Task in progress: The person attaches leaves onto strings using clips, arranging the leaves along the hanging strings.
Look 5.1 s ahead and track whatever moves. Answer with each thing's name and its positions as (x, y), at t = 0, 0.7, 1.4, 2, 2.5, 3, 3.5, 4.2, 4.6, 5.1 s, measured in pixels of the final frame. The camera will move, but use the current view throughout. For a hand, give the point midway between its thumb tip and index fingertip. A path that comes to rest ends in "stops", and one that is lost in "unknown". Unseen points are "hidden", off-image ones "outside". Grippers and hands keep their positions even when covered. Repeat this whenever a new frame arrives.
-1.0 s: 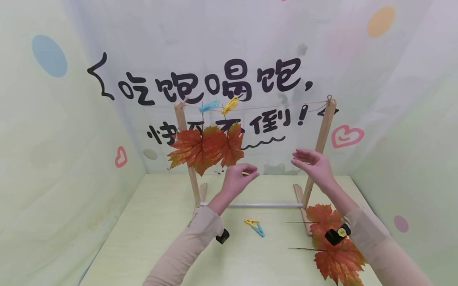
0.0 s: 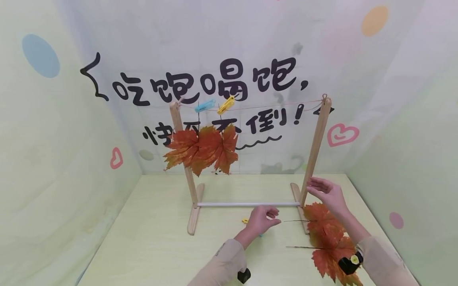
orange maple leaf: (333, 263) (333, 263) (333, 263) (329, 258) (325, 255) (310, 244) (285, 222) (256, 209) (245, 211) (231, 204)
left hand: (272, 216) (281, 239) (286, 245) (285, 245) (285, 233) (275, 215) (256, 198) (238, 179) (231, 177) (224, 175)
right hand: (300, 182) (298, 187) (297, 190) (296, 192) (295, 191) (292, 191) (289, 191) (283, 196) (272, 204) (256, 215)

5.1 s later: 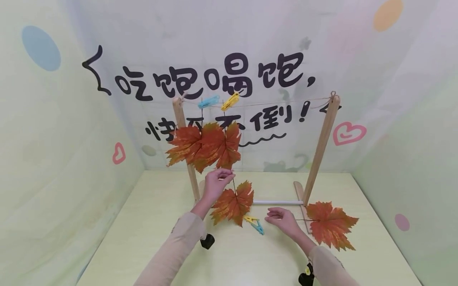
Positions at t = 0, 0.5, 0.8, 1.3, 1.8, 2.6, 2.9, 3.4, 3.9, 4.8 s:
orange maple leaf: (234, 203) (228, 203) (228, 204) (227, 205) (227, 206) (227, 206) (230, 205) (239, 194) (249, 179) (258, 155)
blue clothespin: (258, 227) (258, 227) (258, 226) (260, 226) (264, 230) (265, 224) (267, 221) (272, 215) (277, 212) (284, 209)
left hand: (227, 173) (220, 173) (220, 174) (219, 174) (219, 175) (220, 175) (223, 174) (234, 164) (245, 148) (249, 118)
right hand: (259, 213) (250, 223) (250, 224) (253, 227) (256, 229) (254, 225) (255, 221) (260, 213) (265, 210) (272, 205)

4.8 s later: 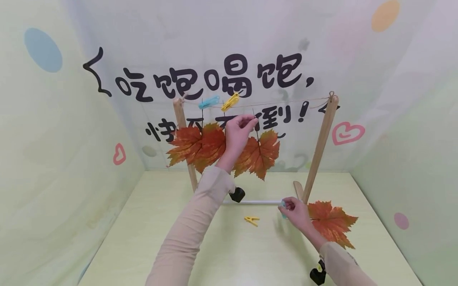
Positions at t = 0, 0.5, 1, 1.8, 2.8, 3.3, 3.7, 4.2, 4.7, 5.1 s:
orange maple leaf: (258, 154) (256, 149) (256, 149) (256, 147) (257, 145) (257, 143) stops
blue clothespin: (284, 208) (280, 189) (285, 152) (273, 115) (264, 99) (259, 99) stops
left hand: (249, 119) (246, 112) stops
right hand: (272, 204) (270, 184) (277, 148) (268, 113) (262, 96) (257, 95) stops

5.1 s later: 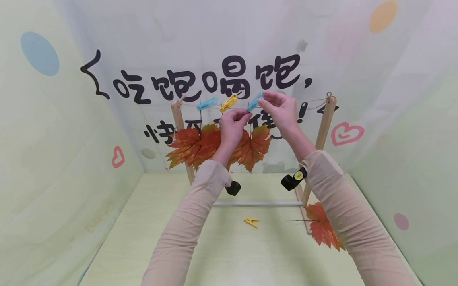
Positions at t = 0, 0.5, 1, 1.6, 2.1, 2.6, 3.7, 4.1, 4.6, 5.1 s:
left hand: (243, 113) (242, 114) (239, 114) (246, 122) (253, 134) (260, 154) (268, 195) (271, 203) (275, 214) (280, 220)
right hand: (252, 97) (254, 97) (262, 98) (275, 111) (291, 131) (301, 154) (310, 186) (311, 193) (310, 202) (312, 206)

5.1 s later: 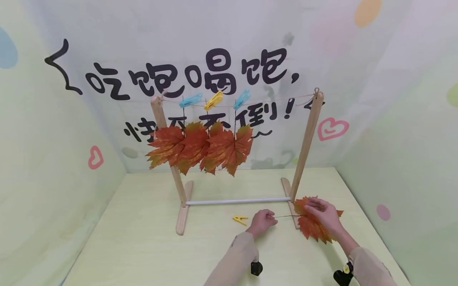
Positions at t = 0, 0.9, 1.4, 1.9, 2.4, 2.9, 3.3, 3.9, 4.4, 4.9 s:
orange maple leaf: (314, 220) (315, 220) (306, 220) (296, 218) (287, 218) (284, 219) (280, 220) (264, 209) (244, 207) (224, 206)
left hand: (269, 217) (271, 217) (264, 205) (257, 193) (251, 189) (251, 190) (253, 189) (249, 177) (232, 174) (214, 175)
right hand: (300, 202) (301, 205) (299, 204) (296, 202) (293, 202) (289, 201) (286, 199) (281, 198) (273, 201) (261, 208)

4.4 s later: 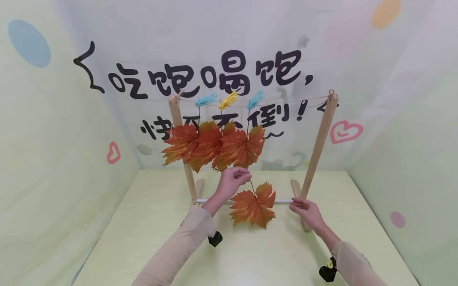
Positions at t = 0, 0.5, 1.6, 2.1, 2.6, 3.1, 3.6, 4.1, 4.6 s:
orange maple leaf: (254, 206) (235, 204) (216, 204) (216, 204) (219, 202) (227, 206) (242, 198) (260, 185) (271, 171)
yellow clothespin: (249, 218) (249, 218) (249, 219) (249, 219) (253, 220) (265, 217) (279, 207) (290, 200) (298, 193)
left hand: (243, 174) (226, 174) (206, 174) (205, 174) (211, 173) (222, 171) (240, 162) (261, 151) (272, 133)
right hand: (283, 202) (270, 209) (246, 219) (245, 220) (248, 221) (260, 218) (273, 208) (285, 198) (293, 192)

